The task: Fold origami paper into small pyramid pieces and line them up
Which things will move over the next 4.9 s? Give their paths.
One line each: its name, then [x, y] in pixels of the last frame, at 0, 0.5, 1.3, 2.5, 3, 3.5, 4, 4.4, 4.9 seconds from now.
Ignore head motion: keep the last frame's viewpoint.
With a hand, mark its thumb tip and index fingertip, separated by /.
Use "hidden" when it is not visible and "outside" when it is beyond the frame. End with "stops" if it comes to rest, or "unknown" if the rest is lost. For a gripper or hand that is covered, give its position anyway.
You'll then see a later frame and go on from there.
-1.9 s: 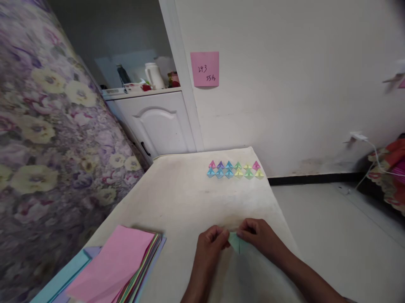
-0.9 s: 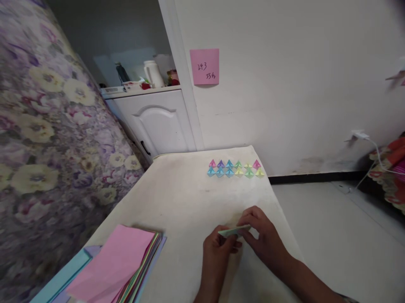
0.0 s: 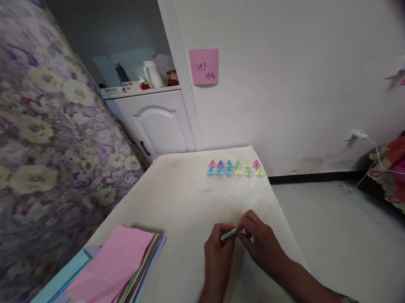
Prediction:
light green folded origami paper: [229, 234] [229, 233] [234, 233] [235, 225] [234, 229] [236, 227] stops
left hand: [235, 232]/[236, 231] [234, 233]/[236, 229] [234, 239]/[240, 233] [239, 239]/[238, 228] [233, 229]/[230, 237] [234, 229]/[232, 240] [239, 231]/[237, 244] [239, 230]/[241, 245] [243, 237]/[241, 250]
right hand: [244, 233]/[239, 234] [242, 232]/[236, 234] [244, 235]/[238, 238] [244, 235]/[243, 239] [243, 236]/[248, 238] [237, 234]/[237, 230] [239, 224]/[245, 231] [240, 222]/[248, 230] [239, 223]/[249, 230]

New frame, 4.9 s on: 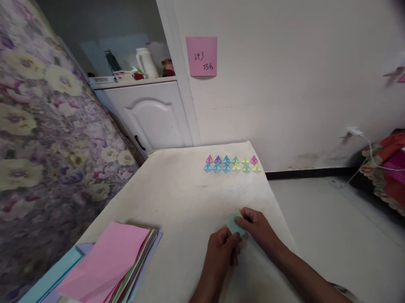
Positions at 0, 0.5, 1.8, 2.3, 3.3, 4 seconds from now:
light green folded origami paper: [235, 225] [232, 226] [230, 225] stops
left hand: [240, 232]/[237, 245] [239, 233]/[239, 235] [234, 229]/[234, 237] [236, 228]/[235, 237] [232, 227]/[235, 231] [229, 229]/[236, 229]
right hand: [236, 218]/[245, 225] [236, 222]/[242, 228] [238, 225]/[239, 217] [237, 228]/[236, 226] stops

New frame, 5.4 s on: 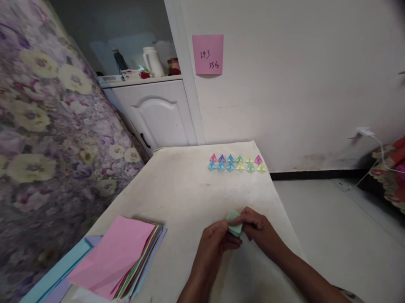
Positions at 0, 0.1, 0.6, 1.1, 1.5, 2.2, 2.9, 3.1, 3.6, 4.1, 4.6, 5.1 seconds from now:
light green folded origami paper: [234, 224] [234, 223] [234, 224] [233, 227] [234, 225] [231, 223] [230, 222] [230, 222] [238, 226] [240, 226] [240, 228] [241, 230]
left hand: [228, 222]/[238, 226] [230, 223]/[239, 226] [231, 222]/[239, 228] [237, 225]/[239, 229] [237, 225]/[241, 228] [237, 226]/[238, 230] [233, 224]/[235, 229] [233, 223]/[235, 228] [244, 230]/[243, 238] [243, 234]/[241, 240] [240, 233]/[242, 234] [242, 235]/[239, 237]
right hand: [242, 226]/[233, 226] [242, 226]/[234, 226] [244, 227]/[242, 226] [240, 220]/[241, 224] [237, 225]/[240, 228] [237, 223]/[241, 227] [237, 221]/[242, 226] [237, 221]/[241, 226] [237, 227]/[241, 229] [238, 228]/[241, 230] [239, 218]/[247, 226] [241, 224]/[248, 229]

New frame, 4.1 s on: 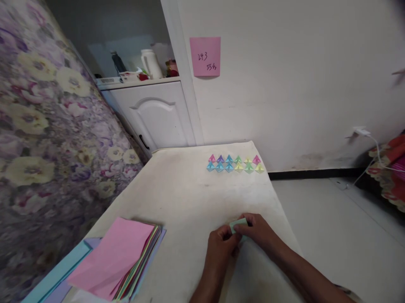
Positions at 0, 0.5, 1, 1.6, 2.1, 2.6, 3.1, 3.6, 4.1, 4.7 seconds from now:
left hand: [241, 234]/[240, 240] [238, 233]/[240, 234] [240, 235]/[237, 237] [240, 232]/[234, 224] [239, 232]/[236, 230] [233, 226]/[230, 227] [232, 223]/[232, 228] [225, 220]/[230, 227] [228, 222]/[229, 228] [231, 225]/[230, 229]
right hand: [236, 228]/[240, 230] [237, 218]/[245, 226] [239, 223]/[246, 229] [238, 224]/[242, 230] [234, 228]/[238, 234] [234, 227]/[234, 226] [234, 223]/[238, 228] [234, 223]/[238, 228] [233, 225]/[236, 228] [235, 221]/[237, 227]

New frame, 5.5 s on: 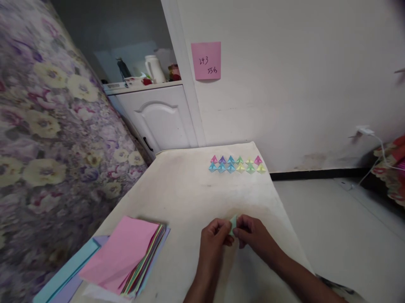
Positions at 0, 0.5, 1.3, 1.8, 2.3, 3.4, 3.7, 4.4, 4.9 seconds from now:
light green folded origami paper: [233, 224] [228, 237] hidden hidden hidden hidden hidden hidden hidden
left hand: [231, 222]/[232, 230] [233, 240]/[233, 247] unknown
right hand: [234, 230]/[240, 233] [233, 245]/[242, 248] unknown

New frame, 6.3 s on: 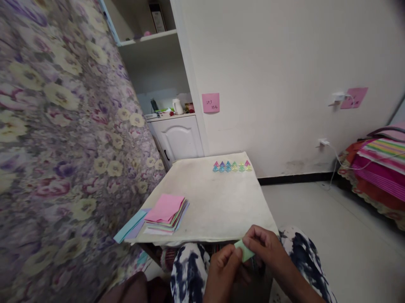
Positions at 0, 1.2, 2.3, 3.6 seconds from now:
right hand: [243, 238]/[247, 248] [243, 244]/[245, 245] [241, 247]/[245, 254] [242, 249]/[244, 256]

